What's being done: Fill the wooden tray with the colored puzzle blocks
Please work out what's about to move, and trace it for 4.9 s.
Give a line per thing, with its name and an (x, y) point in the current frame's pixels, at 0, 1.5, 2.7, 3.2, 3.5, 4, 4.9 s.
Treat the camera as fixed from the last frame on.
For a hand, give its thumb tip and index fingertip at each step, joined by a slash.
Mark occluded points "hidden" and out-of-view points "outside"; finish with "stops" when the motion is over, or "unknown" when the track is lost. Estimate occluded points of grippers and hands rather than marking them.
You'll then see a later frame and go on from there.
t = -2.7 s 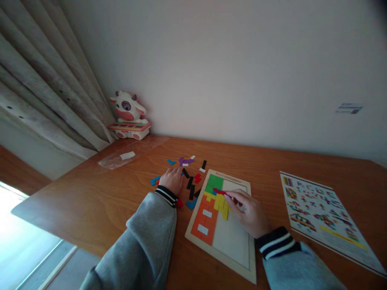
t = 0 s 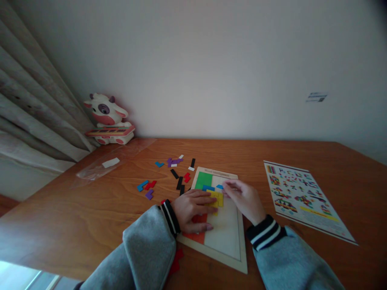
blue zigzag puzzle block: (221, 187) (221, 181) (222, 179) (218, 180) (218, 180) (223, 179) (229, 177)
right hand: (224, 185)/(223, 185) (222, 182)/(223, 180) (222, 182)/(224, 180) (222, 184)/(217, 178) (222, 183)/(219, 179) (225, 182)/(222, 175) (227, 179)/(224, 174)

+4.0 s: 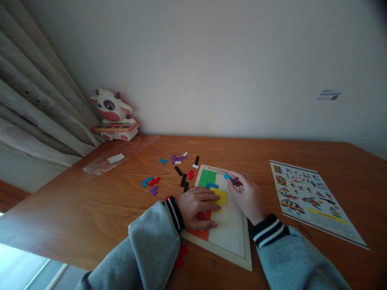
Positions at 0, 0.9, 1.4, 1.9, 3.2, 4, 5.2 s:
blue zigzag puzzle block: (229, 177) (235, 175) (233, 174) (227, 176) (218, 181) stops
left hand: (216, 228)/(222, 211) (216, 229)/(221, 210) (216, 228)/(222, 210) (216, 229)/(221, 211) (216, 229)/(222, 210) (216, 229)/(222, 211) (168, 167)/(168, 165)
right hand: (230, 180)/(228, 173) (233, 177)/(230, 172) (231, 178)/(230, 175) (229, 179)/(227, 174) (224, 177)/(218, 174) (221, 180)/(219, 177) (227, 177)/(223, 175)

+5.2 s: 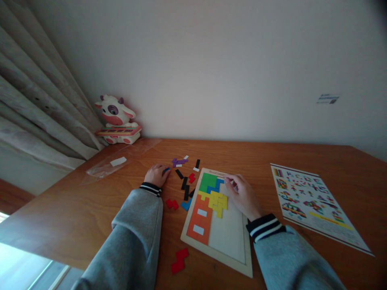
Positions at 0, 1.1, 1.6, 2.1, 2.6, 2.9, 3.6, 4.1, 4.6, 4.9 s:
small blue puzzle block: (165, 169) (168, 170) (205, 189) (207, 193) (224, 179) (223, 180) stops
left hand: (169, 170)/(169, 168) (170, 170)/(170, 168) (199, 191)/(203, 186) (207, 202)/(208, 195) (211, 211)/(212, 204) (210, 211)/(212, 205) (210, 211)/(212, 206) (210, 217)/(217, 207) stops
right hand: (227, 180)/(224, 178) (233, 177)/(231, 176) (218, 191)/(215, 184) (214, 195)/(208, 188) (231, 181)/(228, 178) (229, 183)/(226, 178) (226, 187)/(221, 177) (223, 219)/(221, 191) (220, 218)/(218, 194) (220, 211)/(220, 188)

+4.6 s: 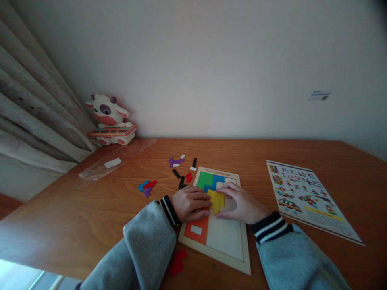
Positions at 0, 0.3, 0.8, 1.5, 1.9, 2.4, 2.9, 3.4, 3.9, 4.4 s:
red zigzag puzzle block: (177, 262) (177, 262) (177, 262) (177, 262) (177, 262) (177, 262) (163, 239) hidden hidden hidden
left hand: (209, 215)/(213, 206) (209, 215)/(213, 206) (208, 215)/(212, 207) (208, 214)/(211, 207) (190, 182)/(192, 180) (181, 197)/(182, 184) (175, 244)/(178, 212) (171, 204)/(174, 195) (186, 213)/(184, 201) (176, 204)/(179, 198)
right hand: (217, 217)/(215, 192) (218, 210)/(217, 187) (218, 217)/(215, 195) (220, 196)/(219, 194) (234, 180)/(233, 180) (243, 191)/(241, 190) (252, 210)/(250, 206) (240, 205)/(240, 195) (242, 202)/(239, 192) (240, 204)/(235, 193)

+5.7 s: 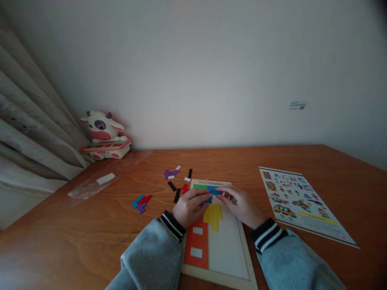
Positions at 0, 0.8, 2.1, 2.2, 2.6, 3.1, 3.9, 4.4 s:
blue L-shaped puzzle block: (215, 193) (222, 188) (214, 196) (217, 196) (215, 200) stops
left hand: (208, 203)/(213, 197) (207, 205)/(212, 201) (213, 210)/(210, 196) (213, 210)/(213, 201) (212, 212)/(215, 211) (213, 215)/(215, 210) (200, 198)/(203, 193) (149, 193)/(150, 187)
right hand: (219, 196)/(216, 191) (225, 190)/(223, 188) (217, 198)/(215, 189) (219, 195)/(218, 187) (218, 200)/(211, 198) (219, 199)/(213, 196) (231, 197)/(224, 189) (232, 194)/(225, 189)

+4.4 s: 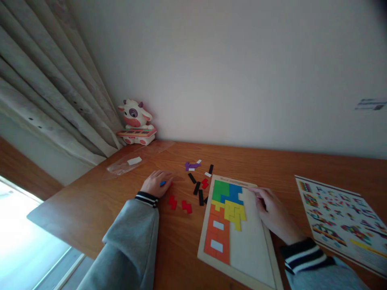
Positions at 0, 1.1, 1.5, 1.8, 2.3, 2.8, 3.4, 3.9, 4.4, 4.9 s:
long blue puzzle block: (163, 184) (159, 189) (163, 183) (205, 188) (239, 193) (248, 189) (247, 193) stops
left hand: (171, 179)/(172, 175) (158, 192)/(161, 185) (162, 186)/(164, 181) (197, 191)/(203, 190) (235, 198)/(242, 199) (233, 200)/(240, 194) (234, 203)/(240, 200) stops
right hand: (257, 198)/(249, 191) (257, 198)/(248, 190) (257, 197)/(249, 189) (259, 193)/(254, 185) (244, 198)/(241, 193) (253, 193)/(249, 187) (251, 195)/(245, 188) (248, 195)/(248, 192) (254, 195)/(249, 192) (248, 194)/(249, 191)

